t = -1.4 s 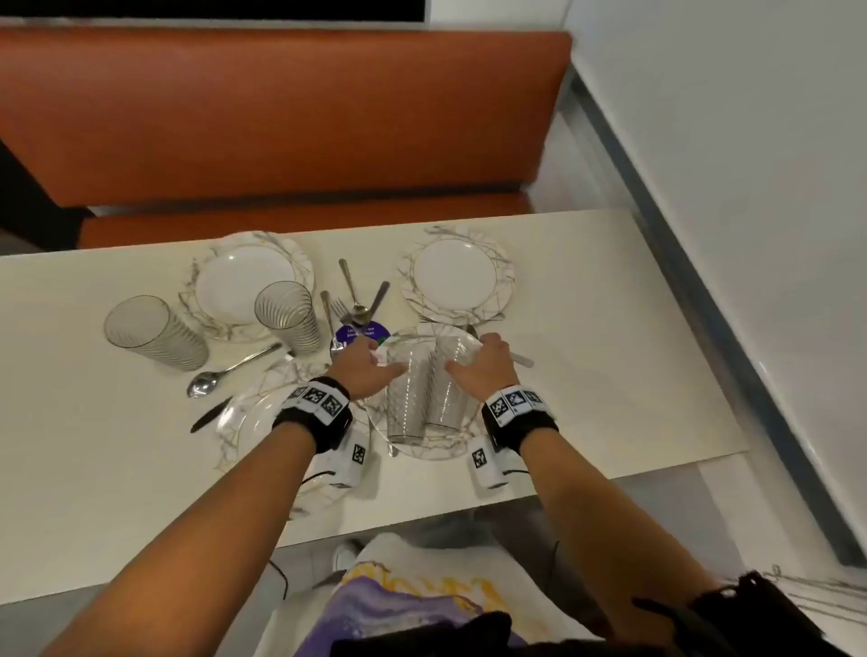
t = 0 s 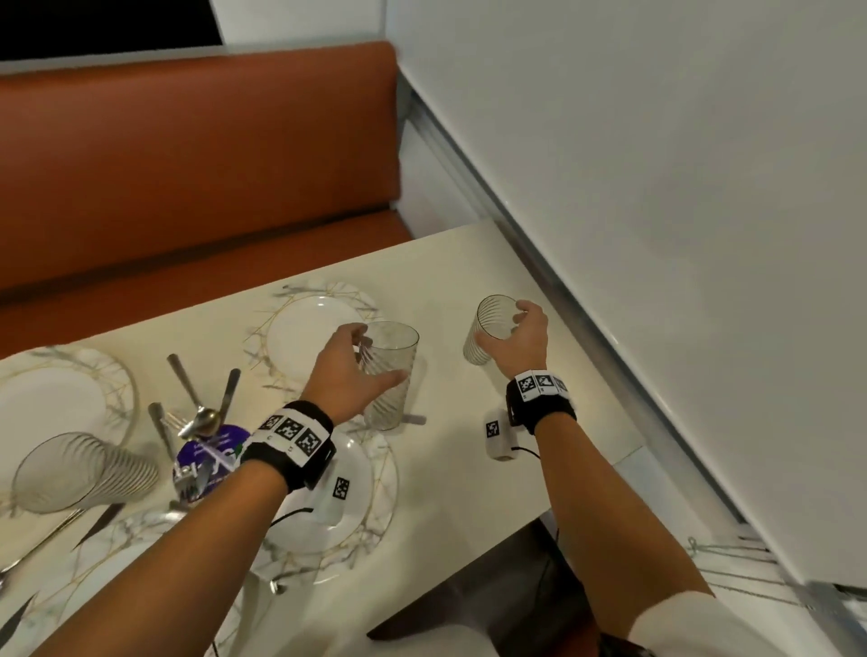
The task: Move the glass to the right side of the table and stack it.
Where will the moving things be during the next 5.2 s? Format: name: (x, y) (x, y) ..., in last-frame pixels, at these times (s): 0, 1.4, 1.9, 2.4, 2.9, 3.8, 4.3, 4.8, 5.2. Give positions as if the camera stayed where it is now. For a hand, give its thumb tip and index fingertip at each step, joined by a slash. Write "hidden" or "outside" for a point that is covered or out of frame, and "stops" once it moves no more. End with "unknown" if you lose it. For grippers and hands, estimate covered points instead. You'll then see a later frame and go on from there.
ribbed clear glass: (387, 374) (470, 272) stops
ribbed clear glass: (489, 328) (514, 258) stops
ribbed clear glass: outside outside outside outside outside outside (420, 347) (476, 339) (490, 321)
ribbed clear glass: (84, 473) (84, 473) (84, 473) (84, 473) (61, 476) (178, 446) (489, 354) (540, 344) (538, 322)
left hand: (405, 372)/(365, 327) (496, 287)/(455, 258) (428, 352)/(416, 338) (206, 478)/(211, 470) outside (34, 490)/outside (442, 368)/(398, 334) (493, 361)/(452, 331) (503, 345)/(465, 316)
right hand: (474, 336)/(516, 307) (496, 280)/(516, 266) (484, 343)/(484, 327) (260, 423)/(245, 411) (32, 540)/outside (168, 464)/(177, 394) (479, 364)/(504, 319) (518, 361)/(562, 311) (516, 340)/(544, 315)

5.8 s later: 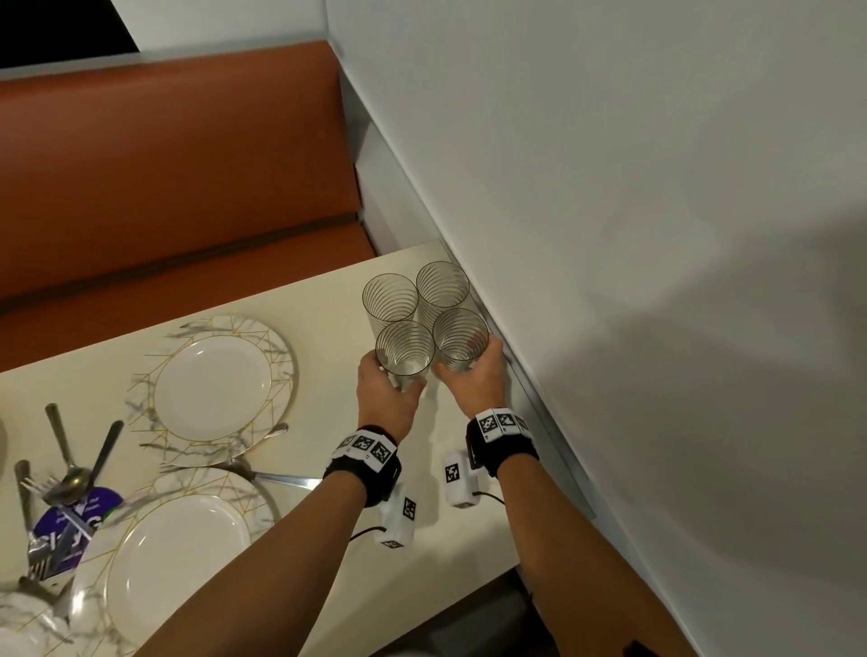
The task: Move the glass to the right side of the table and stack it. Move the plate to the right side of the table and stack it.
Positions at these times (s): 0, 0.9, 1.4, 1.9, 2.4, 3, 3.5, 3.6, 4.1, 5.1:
ribbed clear glass: (404, 352) (429, 356) stops
ribbed clear glass: (459, 339) (477, 343) stops
white marbled plate with gold lines: (176, 562) (176, 562) (176, 562) (187, 569) (149, 501) (45, 488) (5, 467) (26, 459) (123, 461) outside
white marbled plate with gold lines: (211, 387) (211, 387) (211, 387) (211, 387) (211, 387) (234, 381) (248, 329) (241, 339) (141, 447) outside
left hand: (425, 376)/(388, 355) (377, 422)/(357, 392) (148, 537)/(155, 527) (27, 585)/(38, 571) (27, 509)/(60, 497) outside outside outside outside outside
right hand: (433, 364)/(472, 339) (439, 417)/(462, 392) (257, 519)/(258, 497) (256, 542)/(272, 517) (202, 441)/(195, 439) (265, 381)/(299, 359) (281, 290)/(286, 281) (277, 292)/(277, 284) (201, 405)/(205, 383) outside

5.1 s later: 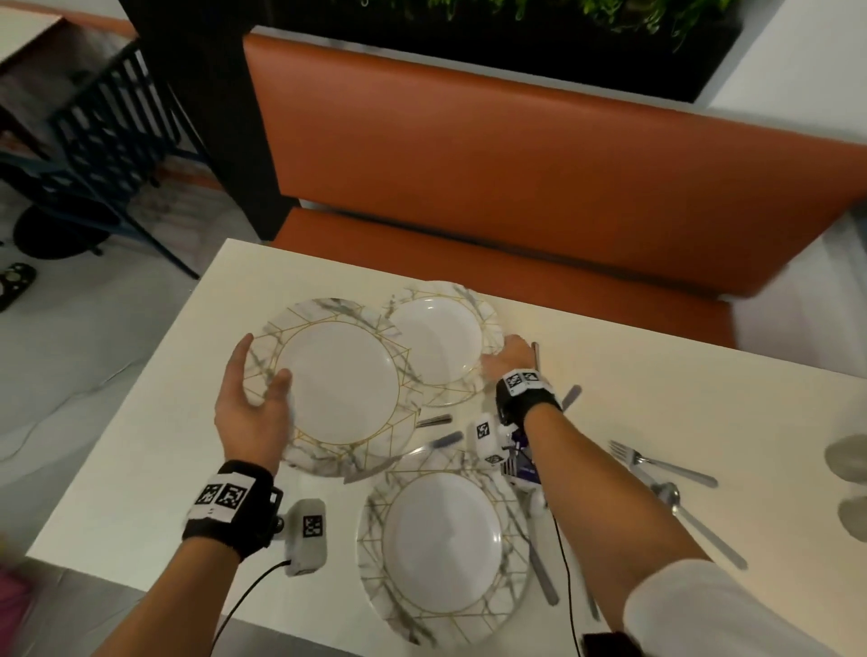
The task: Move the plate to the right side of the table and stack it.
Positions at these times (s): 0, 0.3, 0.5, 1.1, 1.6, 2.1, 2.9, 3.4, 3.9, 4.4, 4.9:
white marbled plate with gold lines: (336, 385) (342, 367) (375, 374) (434, 419) (388, 471) (358, 478) (431, 453) (556, 471) (767, 601) (820, 642) (860, 649)
white marbled plate with gold lines: (336, 382) (342, 365) (375, 371) (434, 414) (386, 464) (356, 470) (430, 448) (555, 469) (768, 599) (821, 641) (862, 649)
white marbled plate with gold lines: (436, 340) (490, 324) (502, 344) (434, 413) (386, 461) (356, 468) (431, 446) (558, 468) (776, 601) (830, 643) outside
white marbled plate with gold lines: (442, 542) (442, 542) (442, 542) (442, 542) (442, 542) (459, 542) (486, 456) (562, 467) (783, 603) (837, 645) outside
left hand: (283, 370)/(250, 335) (293, 351)/(265, 315) (326, 354)/(308, 314) (375, 400)/(360, 378) (345, 466)/(297, 430) (312, 483)/(257, 448) (379, 422)/(365, 387) (520, 428)/(497, 382) (726, 549)/(709, 488) (782, 601)/(759, 542) (812, 647)/(777, 570)
right hand: (483, 357)/(495, 351) (557, 316)/(552, 304) (578, 322)/(566, 308) (514, 412)/(518, 384) (501, 488)/(510, 475) (517, 486)/(518, 487) (557, 413)/(548, 401) (627, 475)/(630, 453) (851, 647)/outside outside outside

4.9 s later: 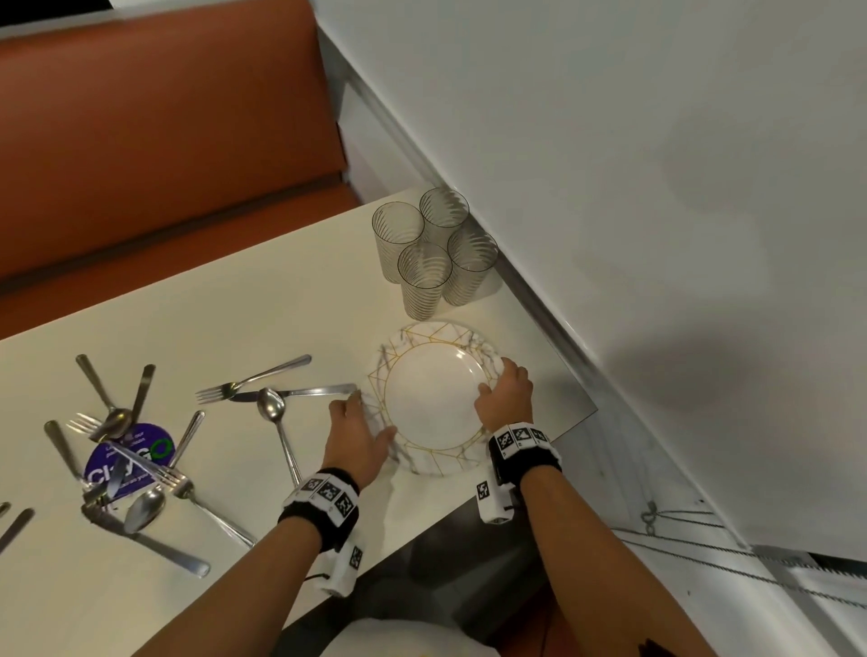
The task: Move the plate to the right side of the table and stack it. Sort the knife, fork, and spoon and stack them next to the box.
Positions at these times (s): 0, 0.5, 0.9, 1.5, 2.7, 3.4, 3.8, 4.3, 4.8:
white marbled plate with gold lines: (435, 398) (445, 378) (437, 385) stops
white marbled plate with gold lines: (435, 397) (444, 377) (436, 385) stops
white marbled plate with gold lines: (435, 396) (444, 376) (435, 384) stops
white marbled plate with gold lines: (435, 394) (444, 374) (434, 384) stops
steel table knife: (146, 541) (146, 541) (146, 541) (146, 541) (59, 571) (51, 582) outside outside outside
steel table knife: (16, 528) (16, 528) (16, 528) (16, 528) (16, 528) (16, 528) (16, 528) (3, 568) (13, 597)
left hand: (392, 428)/(359, 392) (369, 412)/(359, 395) (239, 463)/(251, 455) (32, 561)/(39, 545) (106, 561)/(95, 534) (92, 564)/(77, 553) (25, 558)/(52, 543) outside outside
right hand: (484, 391)/(502, 365) (487, 380)/(511, 354) (335, 433)/(326, 409) (99, 525)/(87, 529) (121, 565)/(110, 557) (114, 566)/(120, 547) (19, 528)/(15, 527) outside outside

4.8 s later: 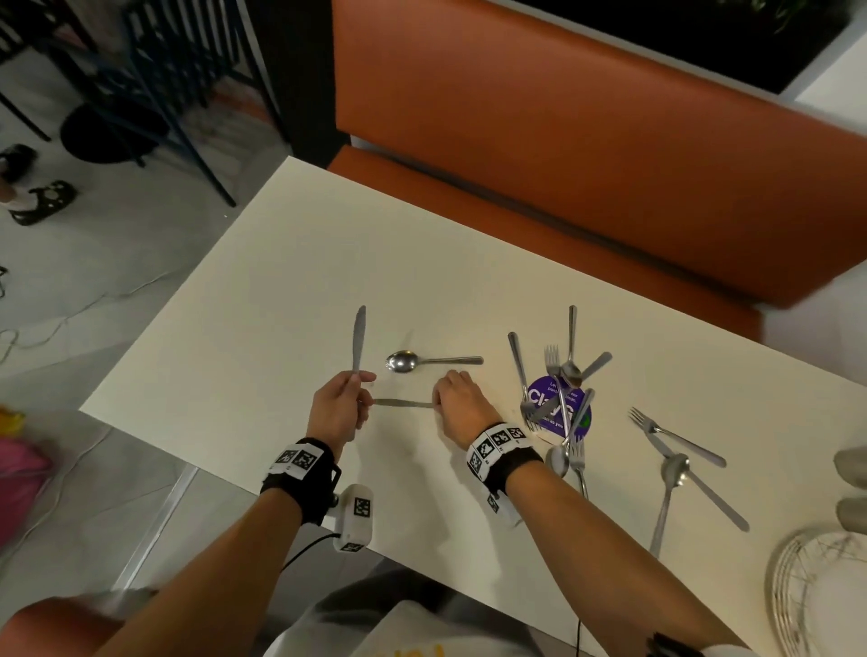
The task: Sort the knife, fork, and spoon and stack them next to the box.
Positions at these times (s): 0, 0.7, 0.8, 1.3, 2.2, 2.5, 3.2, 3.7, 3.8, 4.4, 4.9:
steel table knife: (358, 355) (467, 378) (475, 384) (483, 402) (491, 386) (489, 375) (501, 366) (501, 346) (502, 340) (565, 344) (559, 378)
steel table knife: (404, 402) (456, 407) (460, 408) (478, 419) (491, 386) (489, 375) (501, 366) (501, 345) (502, 340) (566, 344) (561, 378)
steel table knife: (577, 381) (577, 381) (577, 381) (577, 381) (577, 381) (577, 381) (571, 389) (595, 366) (599, 361) (585, 342) (566, 376)
steel spoon: (572, 345) (572, 345) (572, 345) (572, 345) (572, 345) (572, 345) (598, 341) (615, 336) stops
steel fork: (559, 390) (559, 390) (559, 390) (559, 390) (559, 390) (558, 384) (599, 407) (631, 427) stops
left hand: (351, 380)/(371, 383) (459, 400)/(468, 419) (462, 401)/(471, 423) (470, 409)/(486, 423) (469, 423)/(486, 425) (476, 394)/(481, 417) (483, 388)/(494, 405) (485, 368)/(497, 384) (486, 363)/(500, 379) (551, 362)/(565, 378) (543, 384)/(560, 402)
right hand: (444, 408)/(436, 401) (479, 414)/(464, 398) (487, 397)/(487, 387) (499, 381)/(500, 390) (549, 382)/(537, 378) (560, 406)/(563, 396) (571, 394)/(564, 380) (569, 382)/(559, 387) (569, 375)/(560, 382) (583, 342)/(591, 341) (600, 343)/(602, 323)

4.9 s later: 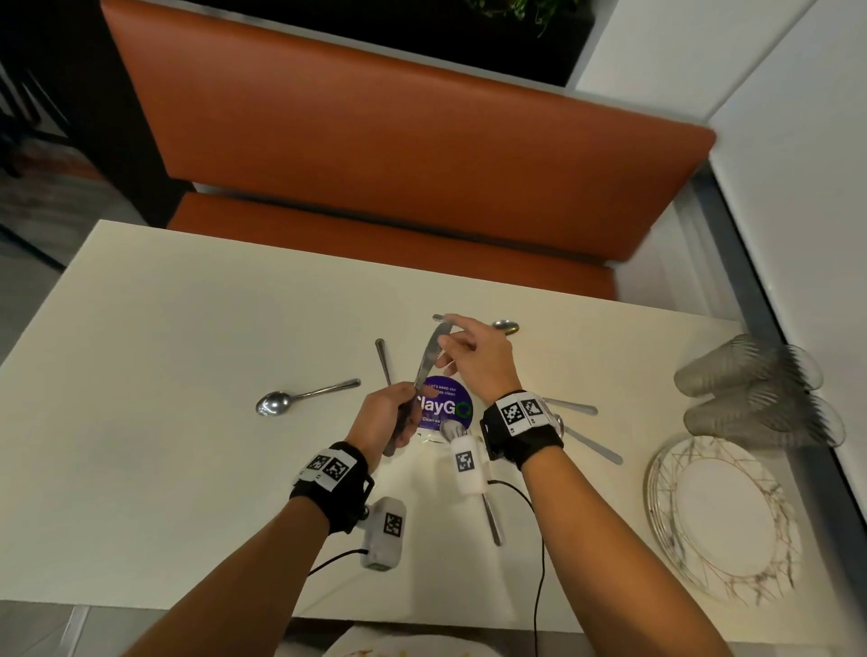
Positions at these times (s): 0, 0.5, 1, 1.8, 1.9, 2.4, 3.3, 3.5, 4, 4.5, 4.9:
steel table knife: (420, 379) (432, 403) (497, 397) (522, 381) (524, 379) (543, 383) (491, 381) (478, 379) (455, 378) (454, 360) (405, 360)
steel table knife: (420, 379) (432, 403) (497, 397) (522, 381) (524, 379) (543, 383) (491, 381) (478, 379) (455, 378) (454, 360) (405, 360)
steel table knife: (423, 377) (434, 405) (507, 396) (537, 382) (538, 380) (560, 384) (500, 380) (485, 378) (460, 376) (458, 357) (410, 356)
steel table knife: (585, 440) (585, 440) (585, 440) (537, 425) (549, 414) (528, 384) (480, 382) (470, 381) (450, 381) (448, 364) (400, 364)
left hand: (406, 390)/(428, 402) (410, 415)/(418, 456) (474, 408)/(483, 443) (511, 400)/(521, 424) (512, 400)/(524, 417) (541, 399)/(555, 411) (476, 393)/(490, 423) (463, 398)/(465, 426) (430, 401)/(438, 412) (433, 360)/(432, 397) (400, 372)/(386, 405)
right hand: (446, 338)/(445, 318) (460, 363)/(451, 349) (523, 358)/(512, 349) (582, 449)/(574, 434) (587, 444)/(578, 431) (554, 383)/(553, 377) (514, 349)/(512, 336) (498, 351)/(491, 339) (494, 338)/(486, 338) (485, 327)/(473, 333) (492, 416)/(488, 396)

